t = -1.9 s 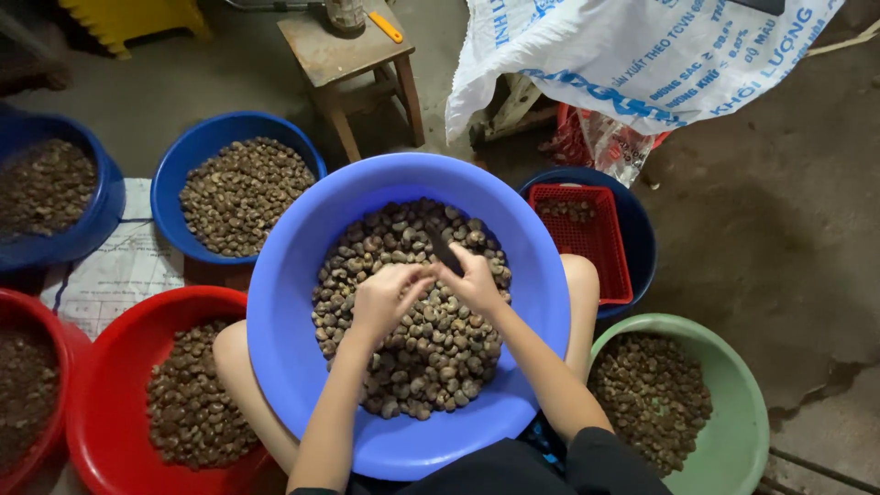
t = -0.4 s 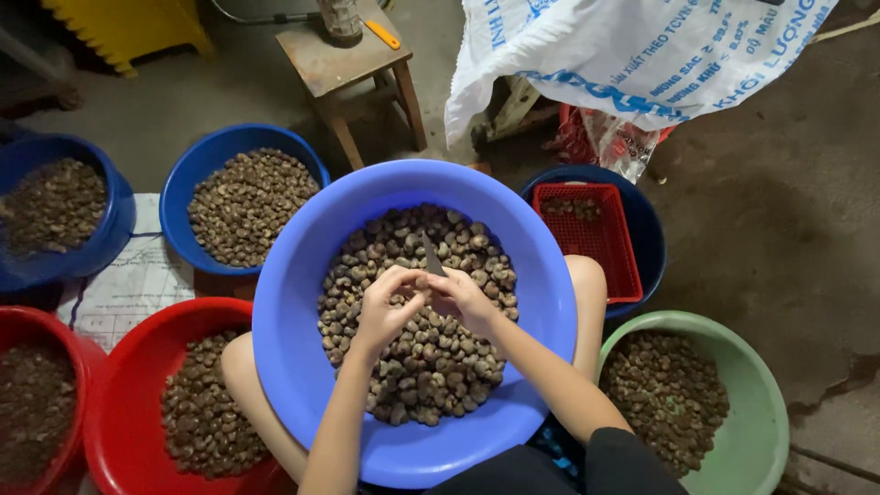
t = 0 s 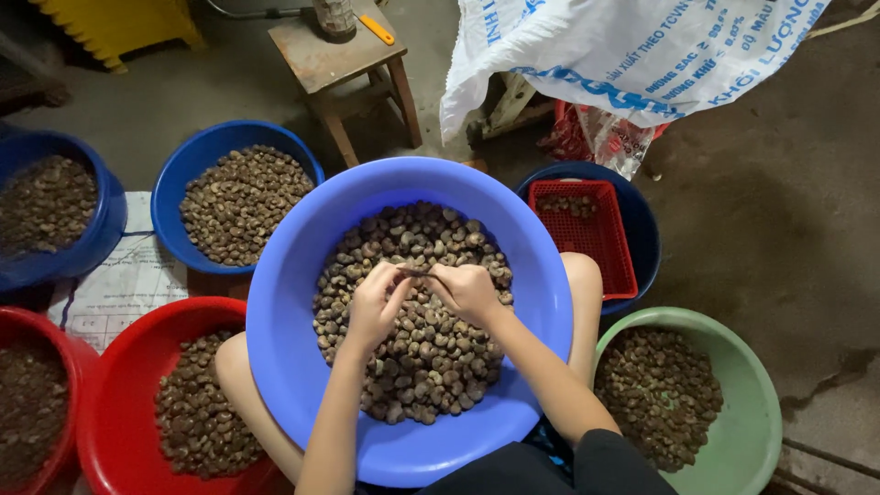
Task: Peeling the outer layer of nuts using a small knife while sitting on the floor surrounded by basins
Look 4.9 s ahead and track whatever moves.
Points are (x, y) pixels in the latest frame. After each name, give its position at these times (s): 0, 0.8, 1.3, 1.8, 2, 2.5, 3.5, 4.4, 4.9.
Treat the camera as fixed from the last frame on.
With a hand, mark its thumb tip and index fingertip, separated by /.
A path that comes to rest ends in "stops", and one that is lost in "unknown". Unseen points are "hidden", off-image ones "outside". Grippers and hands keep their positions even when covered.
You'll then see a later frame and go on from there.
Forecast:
small dark knife: (419, 272) (440, 270) (581, 224) (474, 240) (449, 255) (438, 259) (430, 264) (441, 249) (439, 259)
brown nut: (403, 271) (423, 283) (553, 209) hidden hidden hidden hidden hidden hidden
brown nut: hidden hidden hidden hidden hidden (421, 271) (404, 260) (429, 273) (405, 258)
left hand: (410, 278)/(414, 273) (432, 294)/(429, 284) (418, 311)/(406, 288) (422, 309)/(424, 305) (420, 322)/(425, 306) (425, 285)/(424, 272) (405, 266)/(400, 258) (422, 276)/(432, 286) (407, 272)/(410, 266)
right hand: (425, 276)/(437, 282) (421, 281)/(435, 286) (544, 213)/(575, 208) (452, 246)/(465, 238) (434, 263)/(444, 252) (427, 266)/(428, 270) (437, 272)/(447, 272) (435, 262)/(427, 267) (444, 261)/(455, 265)

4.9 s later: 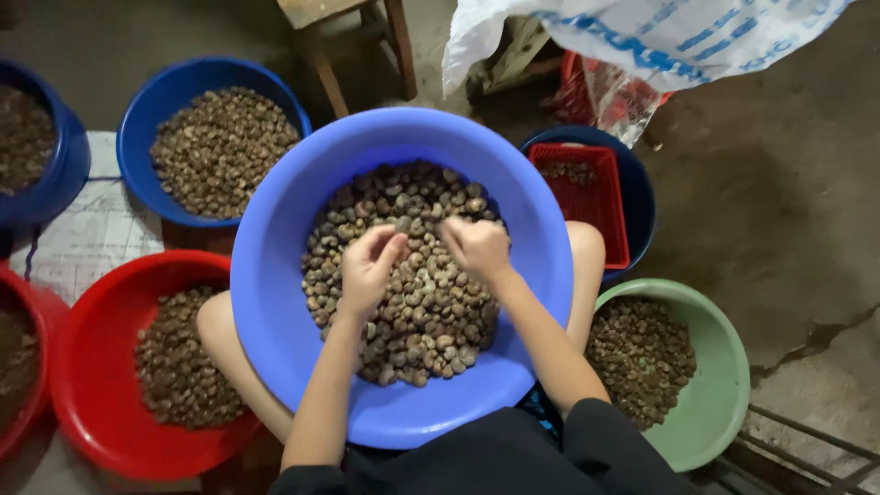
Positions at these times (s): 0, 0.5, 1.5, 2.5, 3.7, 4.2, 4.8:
small dark knife: (437, 227) (429, 225) (423, 233) (582, 123) (409, 209) (402, 211) (392, 221)
left hand: (404, 239)/(407, 234) (410, 243)/(409, 236) (396, 239)/(394, 226) (380, 254)/(371, 237) (388, 237)/(391, 223) (381, 227)/(389, 221) (374, 224)/(388, 218)
right hand: (442, 230)/(453, 233) (437, 229)/(451, 235) (426, 238)/(432, 242) (550, 121)/(584, 116) (396, 227)/(398, 232) (407, 220)/(404, 226) (404, 226)/(408, 226)

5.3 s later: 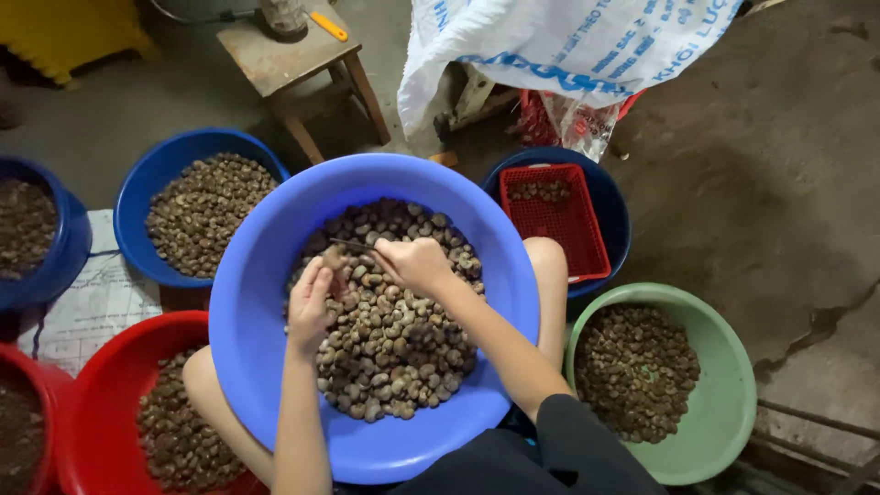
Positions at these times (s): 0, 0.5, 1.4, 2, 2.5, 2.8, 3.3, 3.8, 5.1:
small dark knife: (357, 247) (347, 243) (333, 235) (319, 257) (285, 246) (297, 255) (293, 260) (460, 197) (328, 249)
brown nut: (331, 258) (329, 265) (319, 254) (300, 248) (276, 272) (243, 271) (278, 278) hidden hidden
left hand: (327, 267)/(347, 265) (327, 280)/(338, 272) (323, 268)/(311, 254) (296, 262)/(288, 248) (277, 282)/(269, 267) (246, 287)/(251, 270) (279, 295)/(281, 279) (309, 263)/(276, 254) (310, 272)/(306, 259)
right hand: (377, 255)/(384, 251) (365, 247)/(379, 247) (351, 246)/(351, 248) (334, 268)/(344, 263) (287, 270)/(285, 271) (302, 261)/(315, 265) (265, 290)/(274, 269) (430, 186)/(453, 182) (318, 267)/(319, 257)

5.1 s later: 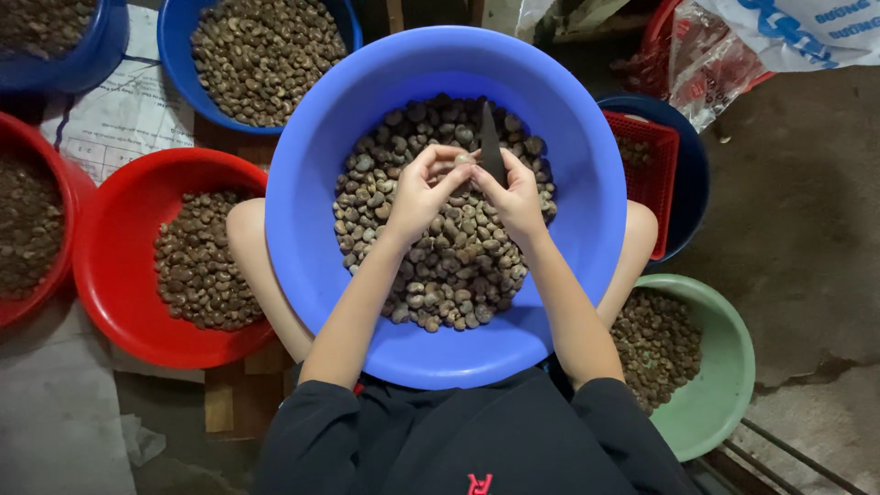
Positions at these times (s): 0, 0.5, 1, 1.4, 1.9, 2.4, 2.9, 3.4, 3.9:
small dark knife: (492, 151) (496, 153) (465, 162) (477, 153) (488, 158) (496, 157) (483, 154) (484, 156) (477, 162)
brown nut: (465, 161) (472, 157) (441, 151) (441, 145) (467, 172) (473, 170) (452, 150) (464, 183) (459, 165)
left hand: (473, 170)/(468, 155) (467, 175)/(474, 149) (438, 167)/(437, 146) (435, 157)/(445, 147) (464, 188)/(468, 164) (464, 180)/(469, 170) (450, 166)/(454, 156) (464, 190)/(461, 172) (460, 178)/(458, 168)
right hand: (476, 168)/(477, 157) (477, 168)/(478, 168) (479, 172)/(485, 170) (483, 172)/(487, 170) (467, 165)/(473, 180) (479, 170)/(482, 172) (487, 168)/(494, 170) (468, 173)/(468, 183) (477, 172)/(491, 187)

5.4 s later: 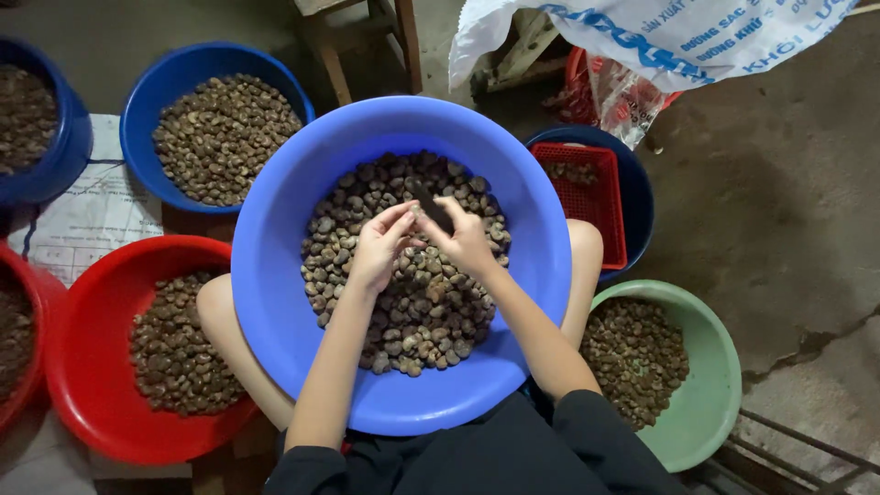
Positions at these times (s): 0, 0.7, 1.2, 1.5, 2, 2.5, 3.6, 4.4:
brown nut: (415, 210) (398, 199) (398, 206) (400, 207) (416, 217) (385, 201) (416, 222) (407, 222)
left hand: (411, 216)/(415, 202) (394, 211)/(405, 202) (389, 216)/(404, 213) (391, 218)/(407, 218) (412, 230)/(410, 217) (395, 214)/(381, 200) (418, 234)/(421, 221) (407, 237)/(401, 246)
right hand: (419, 222)/(424, 207) (438, 210)/(445, 208) (447, 205)/(452, 213) (441, 209)/(447, 222) (423, 214)/(440, 226) (421, 215)/(425, 219) (427, 222)/(417, 227) (434, 221)/(439, 226)

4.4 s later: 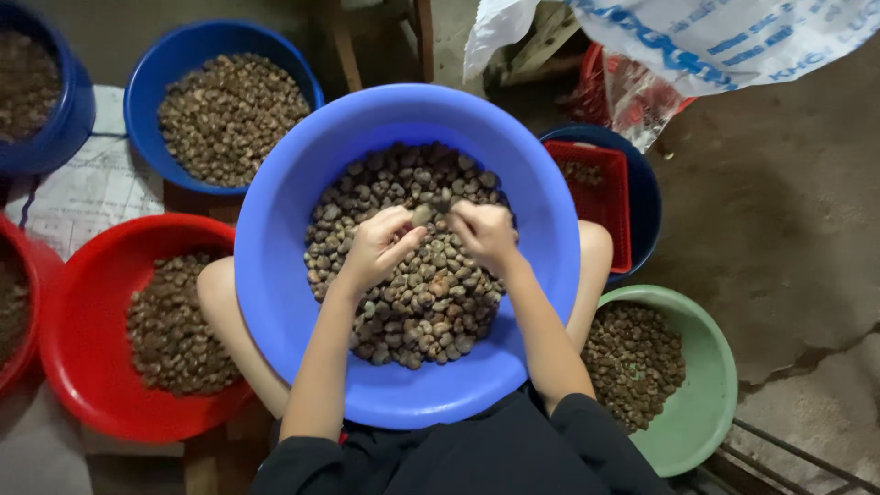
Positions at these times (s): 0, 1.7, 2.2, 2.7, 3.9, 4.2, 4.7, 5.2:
small dark knife: (444, 206) (650, 171) (591, 159) (464, 176) (435, 193) (447, 179) (446, 173) (441, 190)
brown nut: hidden hidden hidden hidden hidden (426, 200) (430, 200) (399, 186)
left hand: (423, 229)/(415, 238) (426, 228)/(398, 193) (493, 286)/(487, 274) (440, 236)/(428, 232) (427, 224)/(423, 206) (433, 213)/(419, 204) (427, 207)/(425, 200) (401, 194)/(393, 191)
right hand: (448, 214)/(452, 220) (623, 156)/(651, 149) (567, 150)/(583, 148) (456, 189)/(473, 177) (434, 206)/(440, 195) (434, 190)/(441, 195) (451, 190)/(445, 193) (444, 203)/(445, 201)

